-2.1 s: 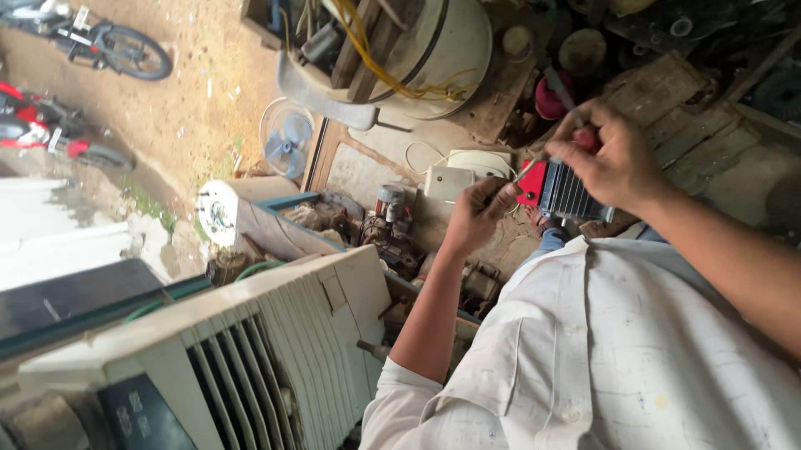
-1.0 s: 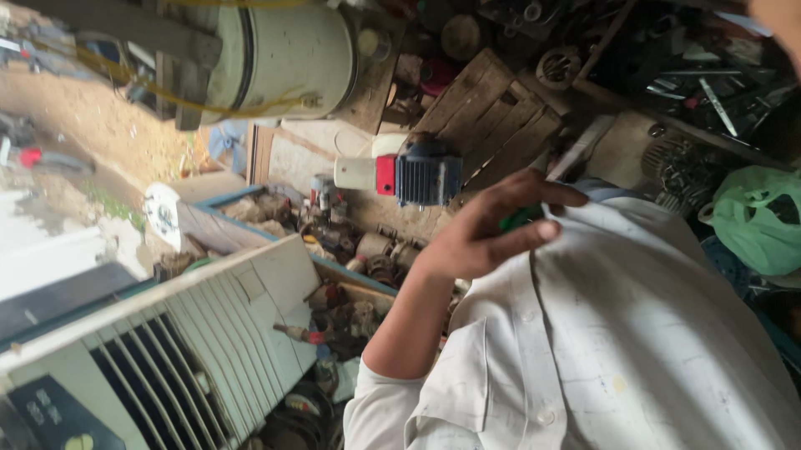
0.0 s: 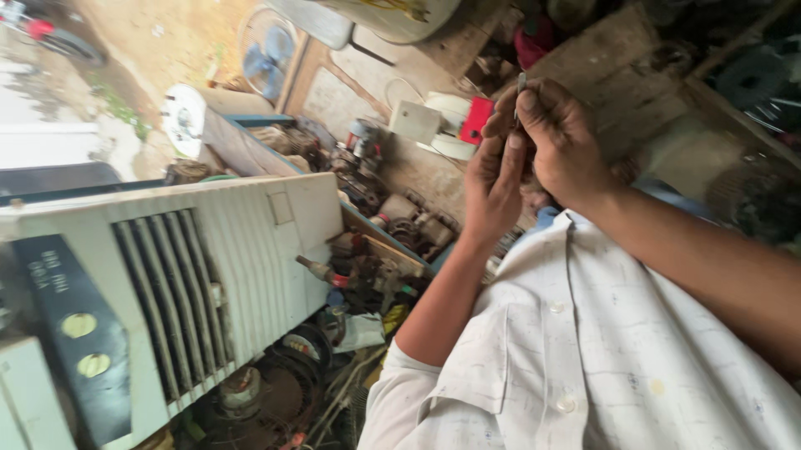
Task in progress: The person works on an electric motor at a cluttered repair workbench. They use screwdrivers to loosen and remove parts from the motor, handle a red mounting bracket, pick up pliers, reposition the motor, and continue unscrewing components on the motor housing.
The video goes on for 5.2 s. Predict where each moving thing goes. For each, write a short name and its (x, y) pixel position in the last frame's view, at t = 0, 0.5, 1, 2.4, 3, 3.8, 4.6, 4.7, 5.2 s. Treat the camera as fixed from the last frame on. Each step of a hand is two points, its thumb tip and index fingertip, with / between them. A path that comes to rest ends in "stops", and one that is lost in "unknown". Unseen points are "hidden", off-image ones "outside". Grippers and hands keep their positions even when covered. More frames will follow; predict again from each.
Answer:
green-handled screwdriver with steel shaft: (518, 119) (487, 66) (573, 260) (448, 182) (459, 185) (488, 201) (492, 199) (479, 207) (443, 243)
left hand: (516, 140)/(527, 127) (486, 100)/(493, 90) (565, 279)/(594, 282) (459, 184)/(463, 180) (469, 190)/(468, 192) (489, 176)/(497, 179) (494, 178)/(505, 187) (485, 191)/(498, 200) (456, 238)/(460, 248)
right hand: (529, 92)/(509, 109) (488, 45)/(473, 60) (498, 85)/(483, 98) (629, 263)/(565, 277) outside/(651, 352) (755, 305)/(634, 359) (660, 340)/(573, 366) (654, 336)/(573, 357) (634, 287)/(575, 298)

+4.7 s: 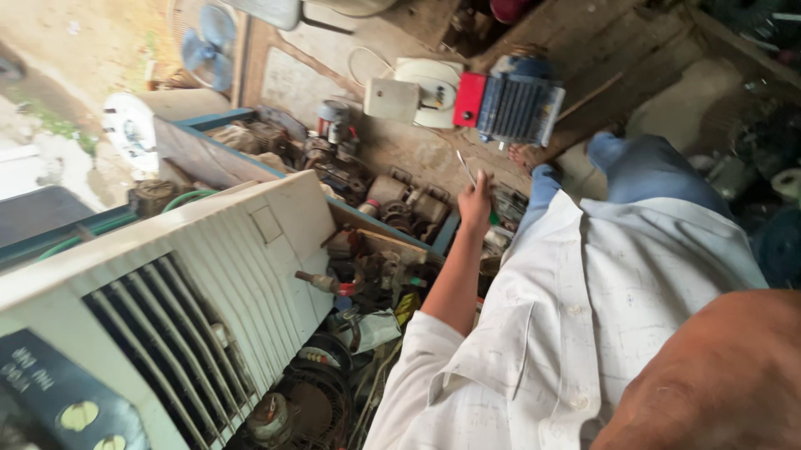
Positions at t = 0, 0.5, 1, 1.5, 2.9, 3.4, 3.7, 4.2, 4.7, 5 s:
green-handled screwdriver with steel shaft: (476, 185) (442, 226) (444, 212) (454, 204) (448, 178) (492, 184) (516, 185) (508, 187) (520, 204) (526, 223)
left hand: (480, 168)/(494, 173) (455, 219)/(460, 228) (459, 206)/(461, 217) (471, 202)/(466, 213) (471, 174)/(462, 191) (513, 184)/(497, 197) (538, 185)/(527, 200) (529, 184)/(518, 201) (539, 203)/(529, 219) (548, 220)/(535, 237)
right hand: (736, 357)/(643, 384) (680, 278)/(616, 296) (689, 252)/(630, 265) (744, 238)/(685, 245) outside outside outside outside outside outside

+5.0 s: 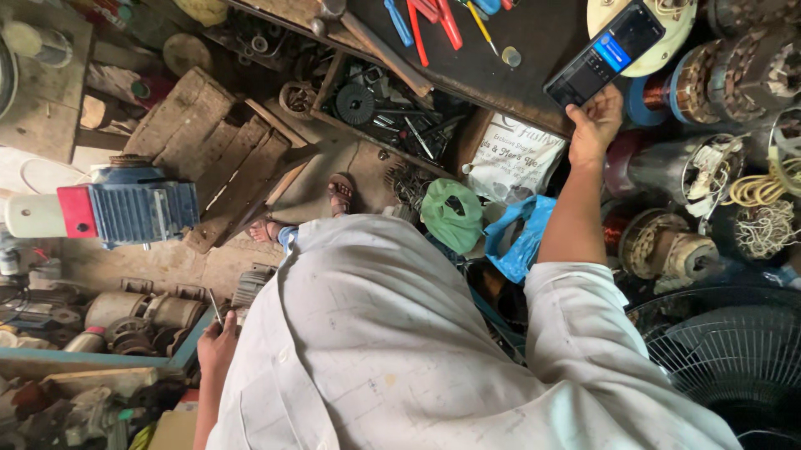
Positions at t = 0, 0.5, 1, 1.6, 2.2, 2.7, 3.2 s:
green-handled screwdriver with steel shaft: (217, 312) (207, 309) (209, 310) (209, 308) (210, 307) (136, 321) outside
green-handled screwdriver with yellow shaft: (476, 18) (476, 18) (476, 18) (476, 18) (476, 18) (394, 63) (317, 106)
left hand: (235, 304)/(235, 322) (224, 304)/(226, 319) (226, 303)/(223, 320) (225, 301)/(221, 311) (224, 304)/(219, 306) (151, 325)/(136, 321) (3, 229)/outside
right hand: (568, 101)/(601, 65) (641, 60)/(656, 55) (654, 19)/(660, 32) (626, 45)/(619, 66) (480, 29)/(492, 24) unknown

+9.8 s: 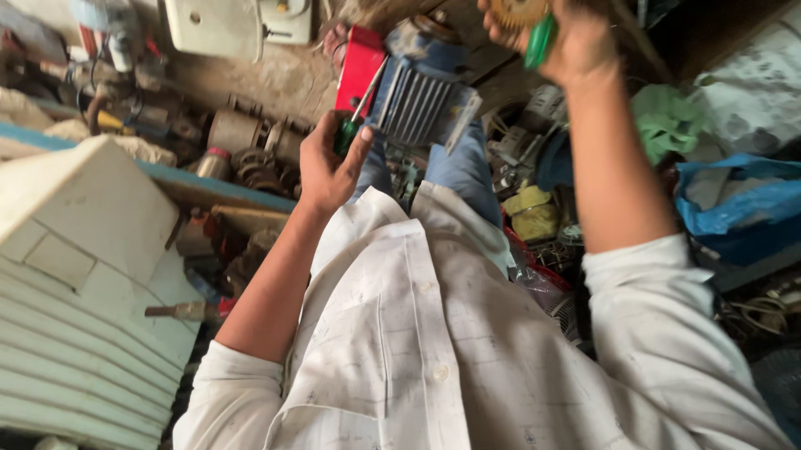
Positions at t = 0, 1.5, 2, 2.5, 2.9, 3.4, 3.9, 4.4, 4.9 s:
green-handled screwdriver with steel shaft: (355, 120) (434, 119) (460, 119) (443, 197) (465, 172) (762, 127) outside hidden hidden
green-handled screwdriver with yellow shaft: (542, 37) outside outside (756, 62) (728, 145) outside outside hidden hidden
round brass impeller: (517, 10) outside hidden hidden hidden hidden hidden hidden hidden
left hand: (371, 129)/(358, 124) (451, 120)/(449, 126) (478, 130)/(472, 131) (459, 202)/(437, 190) (473, 177)/(466, 159) (618, 169)/(628, 127) (318, 114)/(304, 102) (344, 54)/(317, 24) (380, 28)/(363, 21)
right hand: (576, 1)/outside outside outside (709, 73)/(747, 59) (705, 137)/(687, 139) outside outside outside (427, 89)/(438, 113)

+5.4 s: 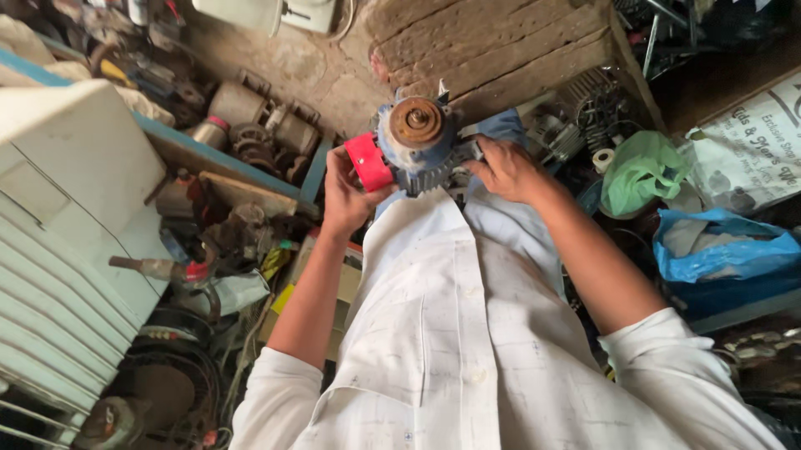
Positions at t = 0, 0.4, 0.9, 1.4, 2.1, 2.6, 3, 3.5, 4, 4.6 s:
blue electric motor with red terminal box: (411, 144) (439, 151) (454, 149) (456, 147) (458, 135) (467, 103) (489, 83) (477, 97) (457, 87) (458, 96)
left hand: (398, 186)/(361, 145) (426, 193)/(381, 158) (454, 191)/(412, 161) (455, 190)/(416, 159) (457, 182)/(413, 149) (487, 151)/(424, 130) (516, 135)/(469, 110) (449, 21)/(430, 20) (418, 9)/(411, 19) (433, 33)/(430, 16)
right hand: (460, 160)/(466, 139) (488, 156)/(489, 137) (522, 132)/(512, 115) (494, 136)/(498, 127) (501, 105)/(506, 103) (516, 71)/(502, 57) (522, 28)/(498, 23) (563, 95)/(565, 69) (764, 140)/(785, 123) outside

